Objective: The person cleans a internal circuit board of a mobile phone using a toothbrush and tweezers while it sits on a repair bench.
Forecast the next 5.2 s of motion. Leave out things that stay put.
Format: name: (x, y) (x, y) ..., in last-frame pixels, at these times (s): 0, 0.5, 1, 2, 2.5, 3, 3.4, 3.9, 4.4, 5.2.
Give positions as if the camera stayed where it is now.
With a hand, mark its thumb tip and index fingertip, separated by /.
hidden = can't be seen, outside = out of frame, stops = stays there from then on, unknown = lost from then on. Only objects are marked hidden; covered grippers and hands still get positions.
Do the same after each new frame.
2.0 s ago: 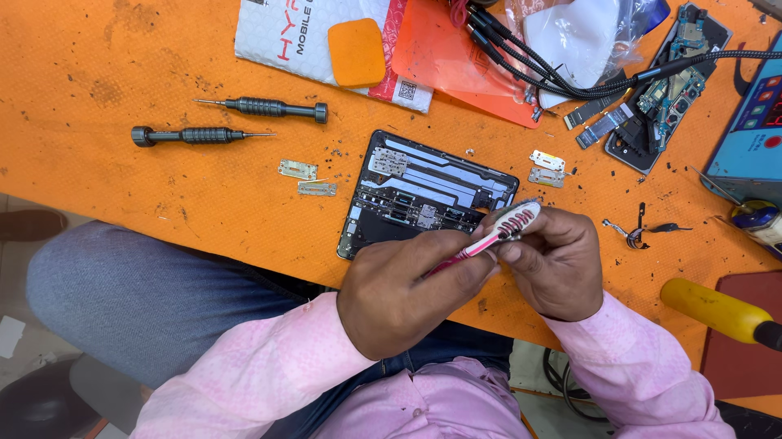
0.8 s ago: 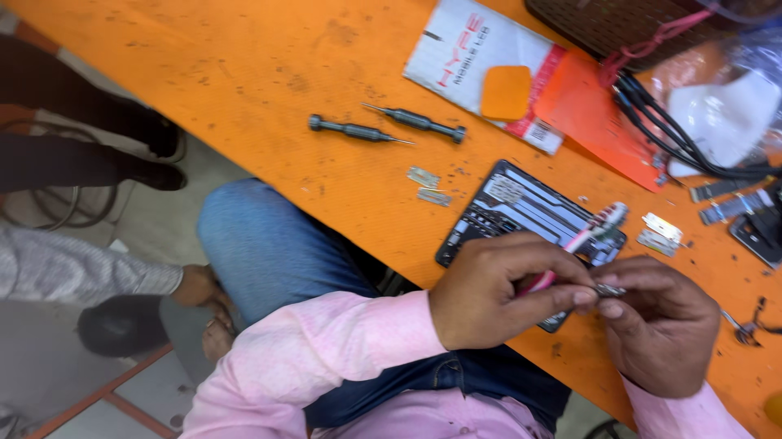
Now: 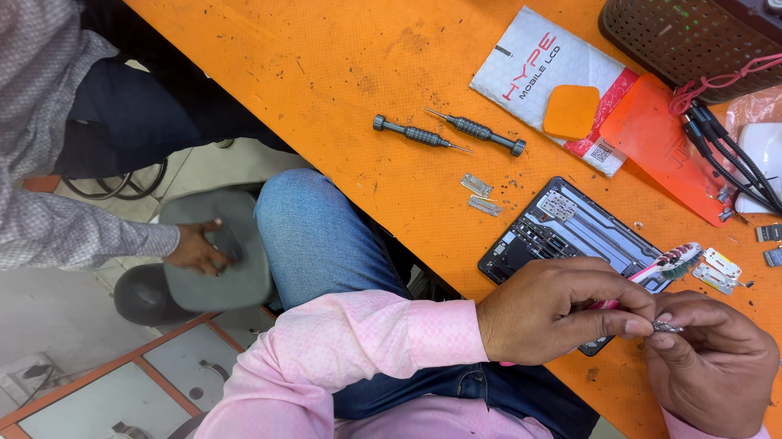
pink and white toothbrush: (607, 302) (605, 302) (632, 303) (621, 314) (632, 311) (625, 316) (626, 312) (622, 310) (627, 309) (627, 321)
small perforated metal plate: (666, 326) (667, 330) (687, 314) (703, 310) (707, 303) (730, 294) (705, 304) (712, 302) (700, 311) (712, 311)
left hand: (637, 336)/(639, 323) (636, 332)/(634, 322) (641, 319)/(653, 259) (630, 333)/(657, 310) (642, 331)/(658, 310) (637, 338)/(653, 314) (636, 331)/(658, 307) (616, 327)/(664, 306) (625, 323)/(680, 303) (617, 331)/(683, 312)
right hand: (655, 335)/(663, 333) (657, 338)/(662, 332) (705, 325)/(706, 312) (716, 315)/(715, 315) (721, 313)/(723, 317) (739, 312)/(735, 312) (704, 316)/(706, 316) (716, 313)/(716, 313) (712, 324)/(718, 308) (727, 321)/(730, 308)

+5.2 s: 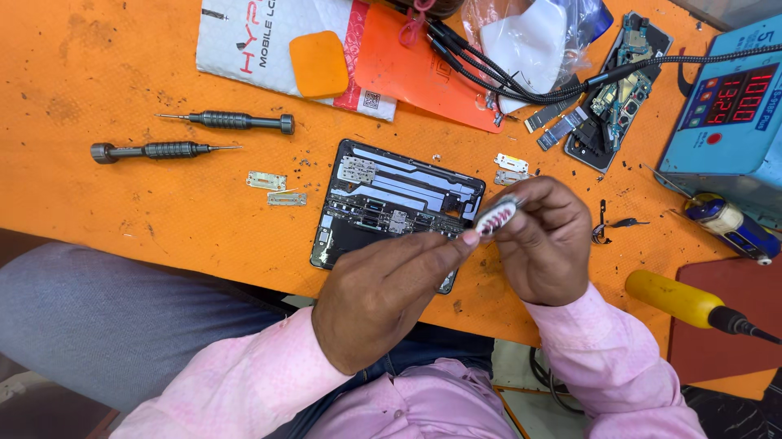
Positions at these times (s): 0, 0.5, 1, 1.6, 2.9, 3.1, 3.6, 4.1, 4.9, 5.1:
pink and white toothbrush: (435, 262) (439, 257) (433, 270) (443, 257) (429, 260) (423, 257) (422, 255) (422, 277) (410, 260) (414, 267)
small perforated metal plate: (502, 210) (503, 223) (512, 211) (505, 218) (476, 246) (473, 245) (470, 242) (468, 240) (461, 244) (464, 250)
left hand: (435, 272)/(469, 235) (439, 275)/(470, 231) (446, 281)/(468, 243) (450, 265)/(472, 225) (461, 263)/(453, 230) (456, 268)/(450, 232) (452, 258)/(441, 241) (437, 273)/(445, 245) (447, 263)/(443, 239) (449, 269)/(444, 244)
right hand: (514, 214)/(514, 200) (510, 232)/(510, 215) (520, 222)/(520, 208) (515, 226)/(511, 215) (483, 258)/(480, 239) (486, 255)/(485, 239) (476, 254)/(483, 241) (472, 255)/(467, 217) (478, 260)/(477, 212) (473, 265)/(475, 239)

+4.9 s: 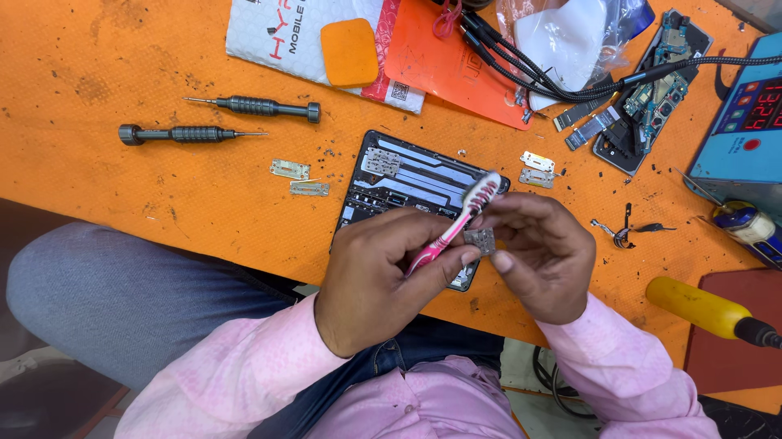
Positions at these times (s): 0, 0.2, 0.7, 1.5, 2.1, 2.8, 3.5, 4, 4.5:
pink and white toothbrush: (429, 254) (432, 261) (431, 256) (433, 254) (423, 243) (458, 243) (462, 243) (436, 224) (414, 234)
small perforated metal plate: (480, 240) (482, 246) (492, 243) (498, 253) (519, 219) (518, 219) (524, 209) (510, 227) (479, 236)
left hand: (466, 258)/(464, 234) (468, 265)/(464, 240) (470, 257)/(470, 238) (479, 255)/(479, 253) (453, 246)/(450, 201) (460, 264)/(495, 212) (467, 262)/(503, 218) (465, 231)/(473, 191) (464, 248)/(464, 230)
right hand: (496, 257)/(497, 209) (490, 262)/(492, 237) (494, 253)/(496, 239) (509, 259)/(503, 249) (537, 225)/(527, 210) (530, 221)/(525, 208) (540, 221)/(535, 208) (517, 243)/(517, 223) (486, 247)/(495, 234)

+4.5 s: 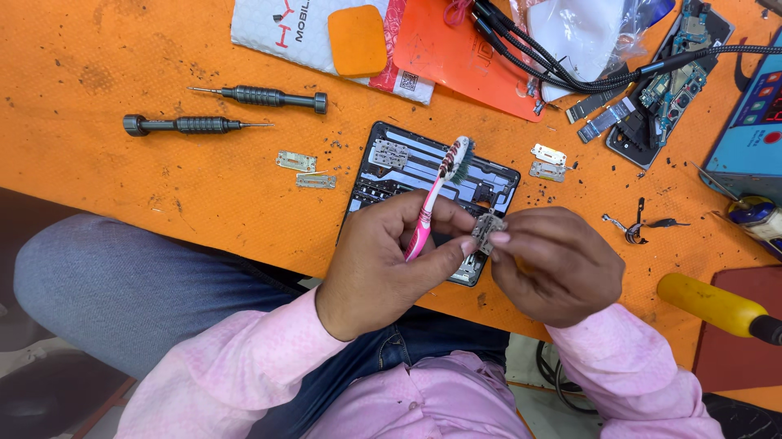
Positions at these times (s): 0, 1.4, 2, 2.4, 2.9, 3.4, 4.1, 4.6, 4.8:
pink and white toothbrush: (422, 229) (423, 230) (376, 253) (358, 272) (355, 272) (352, 273) (427, 264) (393, 242) (413, 247)
small perforated metal plate: (487, 232) (494, 234) (539, 229) hidden hidden hidden (537, 225) stops
left hand: (472, 244)/(472, 226) (475, 237)/(476, 231) (404, 255)/(427, 216) (400, 291)/(408, 239) (398, 287)/(410, 239) (409, 301)/(408, 239) (421, 293)/(462, 263) (387, 266)/(432, 233) (409, 269)/(449, 243)
right hand: (494, 243)/(504, 230) (516, 228)/(504, 219) (549, 220)/(559, 202) (477, 239)/(482, 219) (468, 233)/(469, 215) (510, 215)/(514, 206) (504, 273)/(515, 230) (485, 258)/(510, 173) (485, 256)/(510, 172)

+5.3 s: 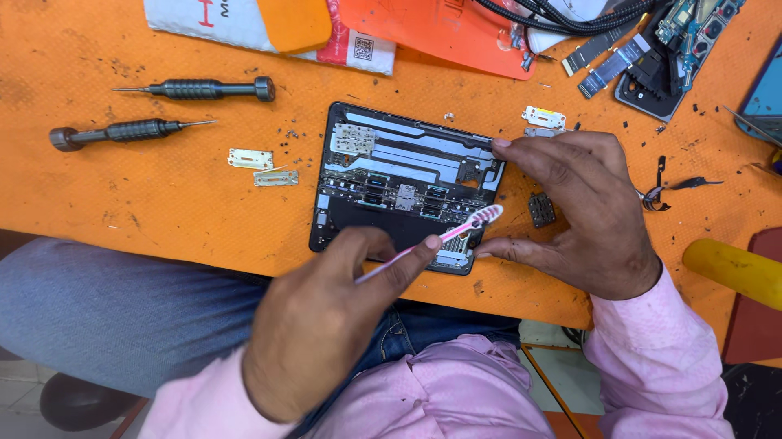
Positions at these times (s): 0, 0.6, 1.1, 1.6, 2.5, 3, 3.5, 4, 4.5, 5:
pink and white toothbrush: (393, 262) (440, 273) (435, 289) (444, 252) (433, 269) (436, 281) (424, 279) (415, 275) (409, 290) (422, 262)
left hand: (379, 291)/(427, 244) (435, 317)/(451, 258) (430, 326)/(447, 264) (440, 290)/(463, 228) (430, 309)/(445, 254) (437, 320)/(452, 263) (418, 323)/(437, 260) (411, 321)/(423, 254) (408, 317)/(422, 260) (417, 310)/(429, 246)
right hand: (480, 254)/(504, 148) (472, 256)/(498, 145) (476, 254)/(489, 167) (477, 254)/(494, 158) (475, 258)/(500, 151) (473, 258)/(498, 152) (473, 256)/(495, 161) (477, 257)/(477, 205) (474, 260)/(474, 216) (471, 258)/(472, 215)

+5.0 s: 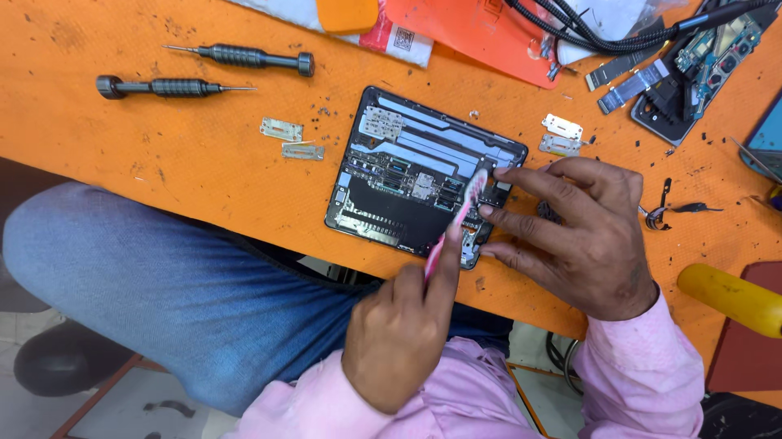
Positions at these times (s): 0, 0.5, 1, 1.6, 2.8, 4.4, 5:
pink and white toothbrush: (437, 252) (436, 272) (432, 275) (289, 208) (229, 113) (236, 97) (236, 97)
left hand: (427, 299)/(447, 237) (434, 305)/(454, 252) (431, 306)/(451, 255) (295, 218)/(289, 191) (302, 115)/(307, 94) (294, 181)/(287, 162) (358, 247)/(359, 218)
right hand: (486, 254)/(492, 212) (487, 252)/(511, 187) (488, 250)/(522, 184) (492, 243)/(529, 172) (496, 258)/(516, 257) (779, 259)/outside (728, 352)/(771, 348)

